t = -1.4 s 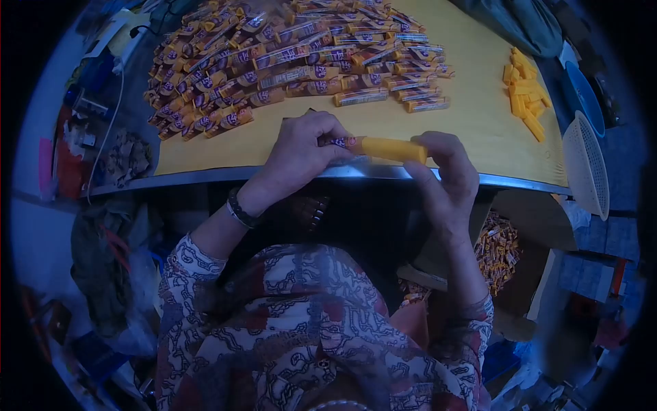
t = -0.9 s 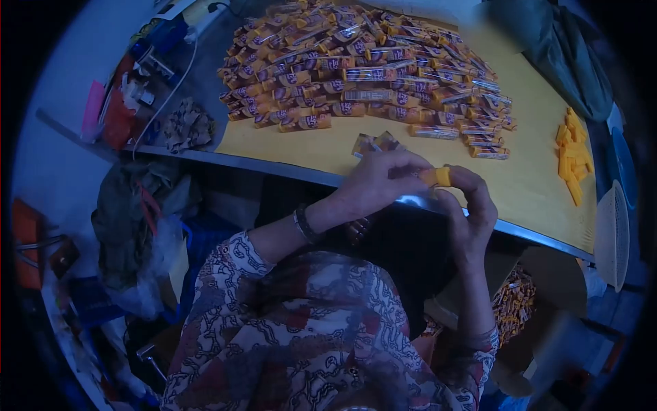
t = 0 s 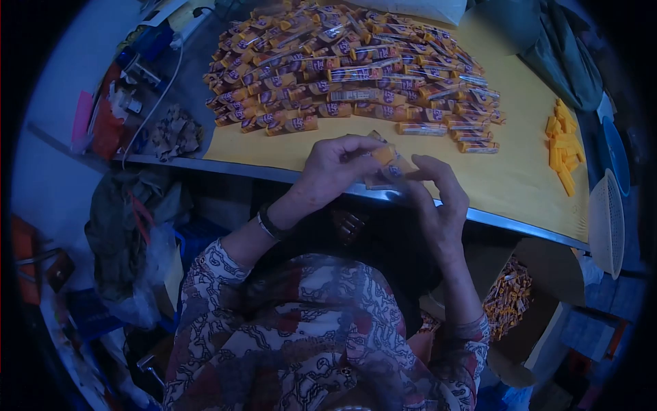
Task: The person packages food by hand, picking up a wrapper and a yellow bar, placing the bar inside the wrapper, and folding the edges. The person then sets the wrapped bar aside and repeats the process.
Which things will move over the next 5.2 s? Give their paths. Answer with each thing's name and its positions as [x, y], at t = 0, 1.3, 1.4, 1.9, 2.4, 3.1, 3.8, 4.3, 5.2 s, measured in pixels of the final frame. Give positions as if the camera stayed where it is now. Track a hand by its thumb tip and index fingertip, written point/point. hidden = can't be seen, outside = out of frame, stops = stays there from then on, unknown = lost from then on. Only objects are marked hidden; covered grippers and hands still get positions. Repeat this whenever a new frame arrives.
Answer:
yellow bar: hidden [560, 160] [556, 162] [506, 181] [495, 176] [455, 182] [443, 179] [431, 176] hidden
orange and purple wrapper: hidden hidden hidden [399, 161] [401, 166] [403, 165] [419, 176] [422, 175] [425, 37]
left hand: [380, 160]/[388, 148] [393, 171]/[388, 162] [393, 166]/[387, 160] [399, 155]/[403, 152] [400, 173]/[397, 171] [407, 177]/[405, 165] [425, 184]/[431, 169] [423, 182]/[427, 171] [427, 40]/[423, 33]
right hand: [411, 182]/[416, 166] [549, 164]/[555, 165] [545, 170]/[552, 171] [515, 188]/[519, 177] [496, 179]/[504, 164] [464, 200]/[478, 186] [442, 192]/[460, 175] [434, 188]/[445, 174] [467, 184]/[468, 174]

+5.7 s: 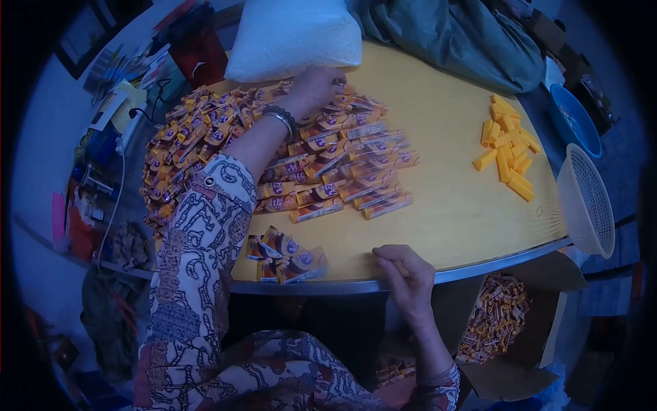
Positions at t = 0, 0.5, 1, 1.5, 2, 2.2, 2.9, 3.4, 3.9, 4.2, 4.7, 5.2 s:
yellow bar: [485, 159] [482, 164] [465, 178] [384, 238] [378, 243] [379, 251] [356, 265] [349, 264] [342, 262] [343, 260] hidden hidden
orange and purple wrapper: hidden hidden [293, 250] [307, 259] [302, 253] [304, 252] [308, 259] [320, 273] [318, 272] [319, 270] [393, 182] [398, 104]
left hand: [343, 90]/[342, 82] [343, 169]/[337, 164] [297, 260]/[287, 247] [304, 261]/[301, 258] [301, 255]/[303, 250] [299, 257]/[295, 255] [314, 270]/[302, 266] [332, 283]/[336, 264] [327, 277]/[335, 257] [328, 274]/[337, 256] [293, 259]/[291, 239] [296, 264]/[287, 255]
right hand: [382, 260]/[381, 254] [489, 165]/[489, 151] [463, 188]/[465, 173] [378, 250]/[383, 226] [367, 257]/[377, 232] [363, 267]/[376, 244] [352, 286]/[376, 274] [338, 279]/[355, 260] [338, 279]/[346, 267] [341, 276]/[348, 260] [422, 178]/[424, 173] [417, 103]/[421, 104]

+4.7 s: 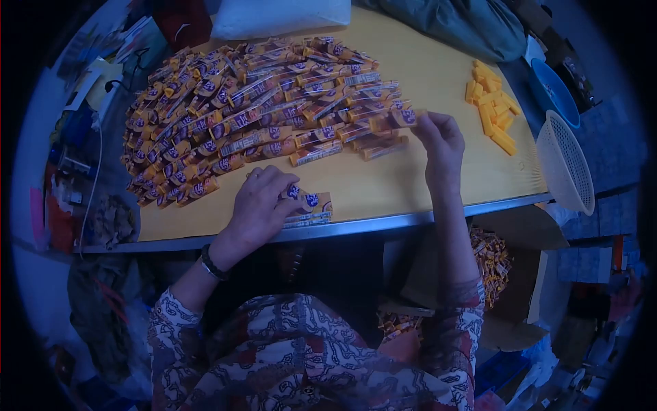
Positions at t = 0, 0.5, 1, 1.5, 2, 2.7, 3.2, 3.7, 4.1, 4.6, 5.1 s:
orange and purple wrapper: [396, 119] [390, 58] [374, 50] [365, 52] stops
yellow bar: hidden hidden hidden hidden [451, 98] [411, 141] [370, 176] [370, 202] [364, 194] [346, 198] [347, 191]
orange and purple wrapper: hidden hidden hidden [304, 201] [297, 185] [299, 188] [309, 185] [317, 192] [324, 197] [332, 201] [336, 193]
left hand: [296, 201]/[294, 180] [297, 207]/[289, 198] [298, 194]/[295, 193] [296, 195]/[295, 191] [296, 197]/[300, 191] [302, 197]/[296, 197] [309, 197]/[302, 189] [312, 198]/[307, 193] [336, 209]/[339, 192] [339, 205]/[345, 193] [341, 199]/[345, 188]
right hand: [422, 117]/[422, 114] [408, 59]/[411, 61] [384, 48]/[391, 48] [454, 73]/[462, 71] [464, 106]/[466, 106] [413, 157]/[411, 132] [364, 189]/[382, 164] [363, 212]/[379, 197] [357, 200]/[374, 182] [352, 209]/[359, 194] [355, 198]/[360, 185]

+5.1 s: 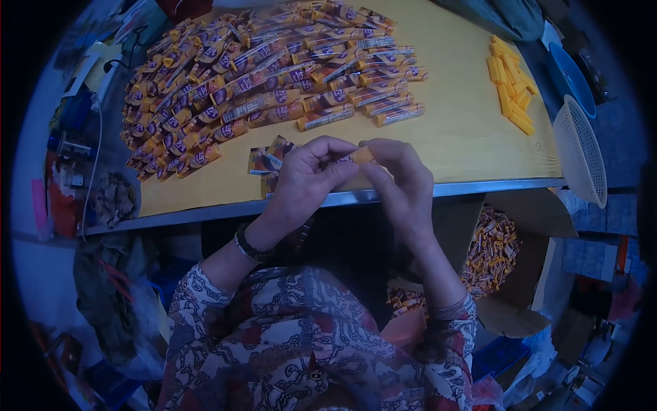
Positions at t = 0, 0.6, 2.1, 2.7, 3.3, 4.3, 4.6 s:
yellow bar: [360, 156] [382, 128] hidden hidden hidden hidden hidden
orange and purple wrapper: [347, 159] [368, 136] [415, 46] stops
yellow bar: hidden hidden [470, 108] [441, 128] [423, 143] [369, 163] [370, 160]
orange and purple wrapper: hidden hidden [299, 158] [314, 152] [335, 150] [347, 167] [350, 164]
left hand: [353, 165]/[357, 153] [364, 143]/[366, 126] [297, 169]/[298, 162] [309, 168]/[306, 168] [331, 168]/[322, 163] [355, 174]/[361, 154] [356, 174]/[364, 155]
right hand: [369, 164]/[374, 151] [386, 137]/[388, 125] [479, 121]/[481, 109] [432, 136]/[439, 116] [434, 157]/[446, 135] [368, 177]/[383, 154] [370, 173]/[379, 155]

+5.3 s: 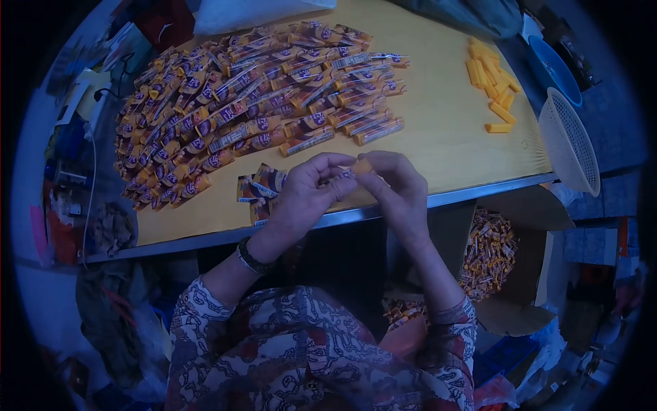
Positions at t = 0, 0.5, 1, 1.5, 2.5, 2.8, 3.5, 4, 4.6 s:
orange and purple wrapper: [345, 174] [404, 48] [390, 56] hidden hidden hidden hidden hidden hidden
yellow bar: [499, 128] [499, 128] [499, 128] [487, 130] [380, 168] [376, 173] [352, 176] [349, 189] [341, 189]
orange and purple wrapper: hidden hidden hidden [297, 196] [297, 188] [296, 179] [311, 181] [321, 192] [327, 190]
left hand: [351, 180]/[355, 165] [281, 200]/[285, 178] [287, 197]/[288, 187] [292, 204]/[286, 193] [287, 190]/[287, 185] [288, 185]/[284, 183] [310, 198]/[296, 194] [333, 204]/[335, 185] [333, 198]/[338, 181]
right hand: [364, 176]/[367, 163] [418, 46]/[425, 48] [471, 93]/[467, 85] [494, 138]/[495, 127] [383, 175]/[390, 151] [383, 174]/[389, 154] [371, 187]/[383, 169] [357, 192]/[368, 170] [344, 196]/[353, 179]

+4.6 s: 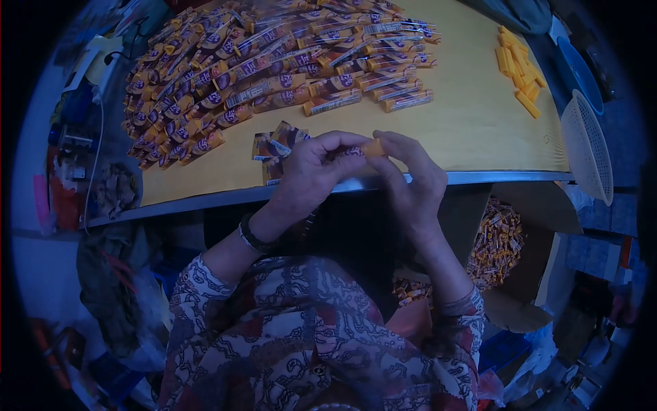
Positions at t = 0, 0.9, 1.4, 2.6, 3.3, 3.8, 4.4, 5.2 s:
orange and purple wrapper: [353, 152] [410, 100] [437, 49] stops
yellow bar: hidden hidden hidden [491, 61] [474, 79] [405, 135] [398, 141] [403, 146]
orange and purple wrapper: hidden hidden [313, 146] [308, 135] [329, 131] [329, 129] [333, 138] [338, 145]
left hand: [360, 160]/[366, 143] [360, 135]/[358, 108] [304, 161]/[305, 137] [309, 148]/[311, 146] [330, 143]/[326, 147] [329, 142]/[322, 142] [333, 153]/[321, 149] [339, 162]/[326, 153]
right hand: [373, 159]/[384, 141] [437, 98]/[438, 91] [454, 46]/[459, 46] [488, 66]/[497, 65] [477, 96]/[476, 85] [417, 145]/[416, 129] [395, 157]/[397, 132] [421, 159]/[435, 141]

